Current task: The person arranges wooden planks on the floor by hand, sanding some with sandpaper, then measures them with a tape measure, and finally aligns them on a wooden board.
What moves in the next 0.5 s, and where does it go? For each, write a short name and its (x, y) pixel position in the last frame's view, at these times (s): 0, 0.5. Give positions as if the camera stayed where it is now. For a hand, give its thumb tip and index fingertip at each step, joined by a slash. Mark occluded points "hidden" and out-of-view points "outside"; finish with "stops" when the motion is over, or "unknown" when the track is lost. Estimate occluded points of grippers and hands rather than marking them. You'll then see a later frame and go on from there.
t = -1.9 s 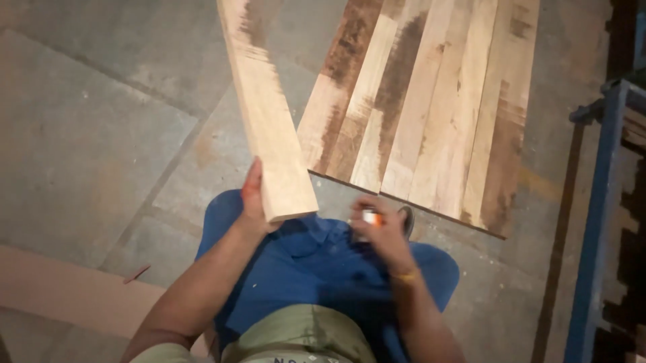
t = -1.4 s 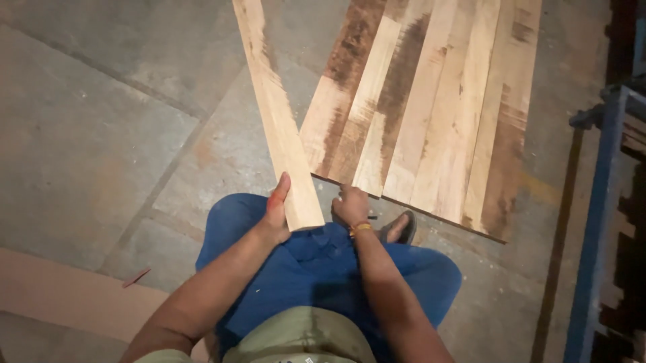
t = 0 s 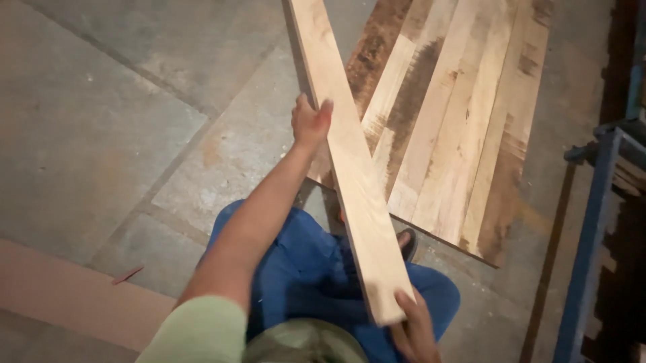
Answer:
long pale wooden plank: (345, 146) (365, 192)
left hand: (330, 102)/(302, 94) (345, 141)/(345, 143)
right hand: (401, 297)/(387, 281) outside

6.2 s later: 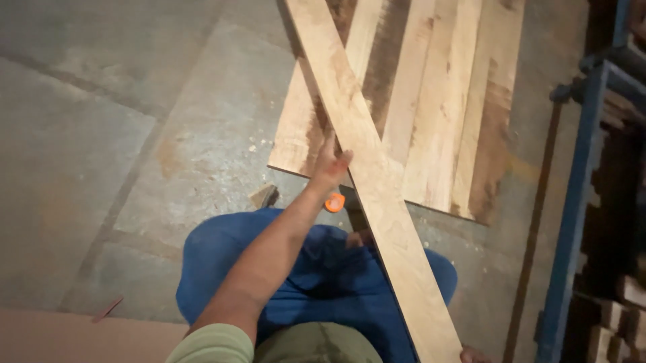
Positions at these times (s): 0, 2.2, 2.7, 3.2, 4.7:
long pale wooden plank: (363, 151) (352, 125) (349, 115) (321, 95) (267, 39)
left hand: (352, 150)/(340, 124) (350, 168)/(334, 130) (337, 149)/(337, 125) (307, 129)/(306, 103) (268, 118)/(249, 77)

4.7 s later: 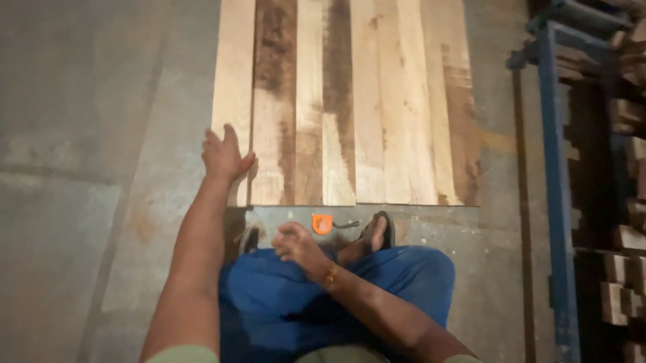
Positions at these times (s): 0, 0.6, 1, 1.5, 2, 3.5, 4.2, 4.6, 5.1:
long pale wooden plank: (233, 86) (242, 86) (244, 89) (239, 92) (236, 132) (234, 129) (242, 101) (241, 96) (257, 114)
left hand: (253, 158)/(226, 125) (248, 168)/(225, 137) (251, 159)/(228, 129) (253, 157)/(229, 129) (248, 191)/(228, 141) (244, 190)/(226, 138) (246, 200)/(231, 146) (243, 196)/(228, 147) (268, 193)/(261, 166)

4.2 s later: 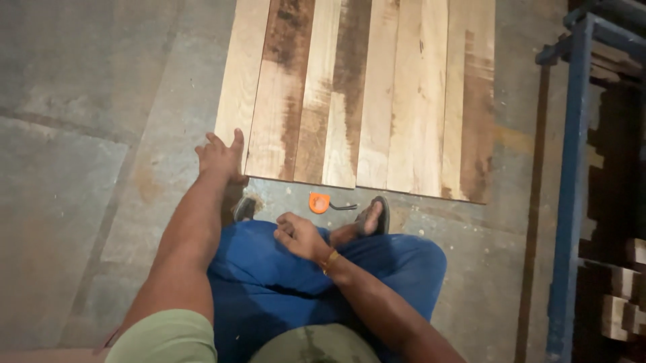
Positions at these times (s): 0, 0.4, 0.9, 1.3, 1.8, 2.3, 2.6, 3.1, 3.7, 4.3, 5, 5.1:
long pale wooden plank: (241, 79) (244, 75) (257, 95) stops
left hand: (246, 185)/(236, 130) (245, 181)/(234, 131) (270, 181)/(265, 153) (294, 198)/(297, 175) (299, 200)/(294, 187) (299, 202)/(294, 198) (294, 190)/(291, 186) (298, 193)/(291, 188) (292, 232)/(291, 224) (289, 254)/(292, 248) (282, 219)/(278, 206) (286, 216)/(281, 205)
right hand: (276, 234)/(278, 224) (276, 236)/(279, 226) (281, 231)/(283, 222) (283, 229)/(286, 219) (296, 224)/(302, 220) (298, 204)/(300, 205) (298, 187)/(301, 191) (301, 192)/(302, 194) (303, 221)/(304, 219) (288, 220)/(288, 207) (295, 223)/(297, 212) (296, 223)/(297, 213)

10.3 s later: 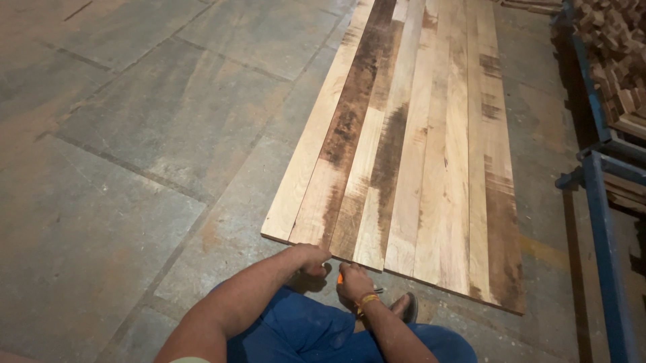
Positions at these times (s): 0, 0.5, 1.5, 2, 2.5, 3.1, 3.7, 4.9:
left hand: (322, 274)/(321, 264) (322, 273)/(322, 264) (323, 274)/(322, 263) (322, 273)/(322, 263) (322, 273)/(321, 264) (322, 274)/(322, 264) (323, 273)/(324, 262) (328, 264)/(328, 251)

